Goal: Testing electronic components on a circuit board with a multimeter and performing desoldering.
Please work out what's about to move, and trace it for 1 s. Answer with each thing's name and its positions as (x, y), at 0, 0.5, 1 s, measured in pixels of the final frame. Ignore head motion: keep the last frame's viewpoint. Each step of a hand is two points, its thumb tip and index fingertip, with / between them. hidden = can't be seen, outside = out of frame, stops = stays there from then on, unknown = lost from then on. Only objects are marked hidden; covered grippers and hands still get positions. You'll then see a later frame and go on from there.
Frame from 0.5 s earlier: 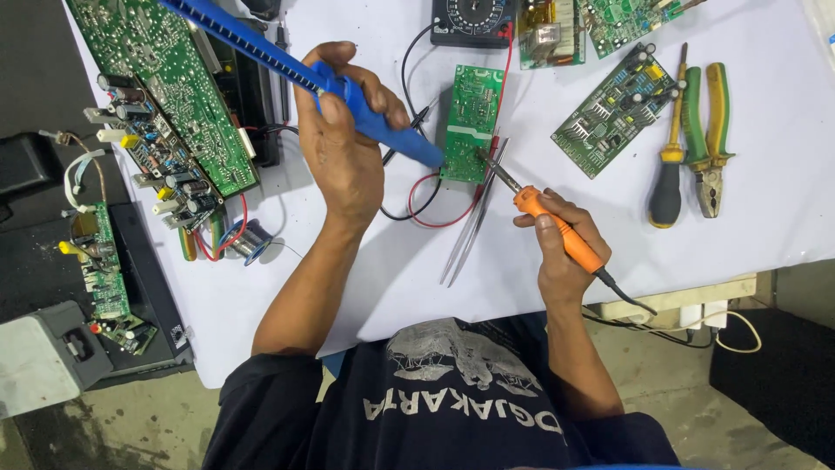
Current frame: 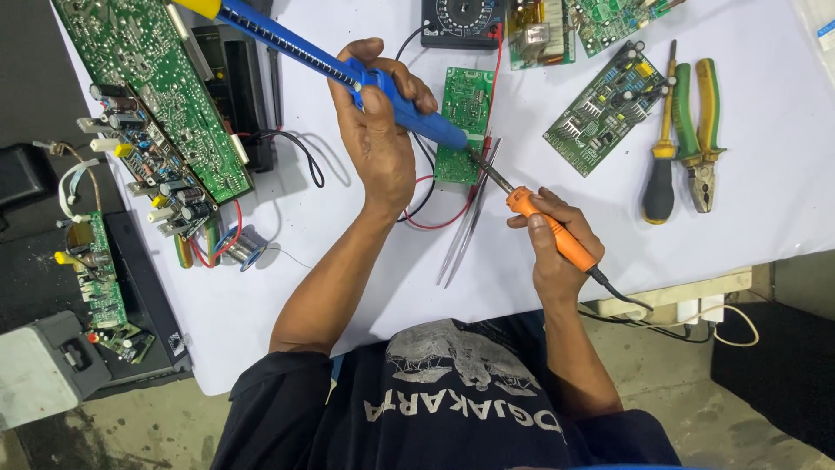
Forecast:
blue and yellow desoldering pump: (313, 59) (218, 53) (344, 162)
orange-handled soldering iron: (541, 219) (704, 189) outside
left hand: (372, 90)/(380, 50) (307, 85)/(306, 45) (361, 192)/(329, 154)
right hand: (536, 216)/(536, 205) (711, 181)/(712, 164) outside

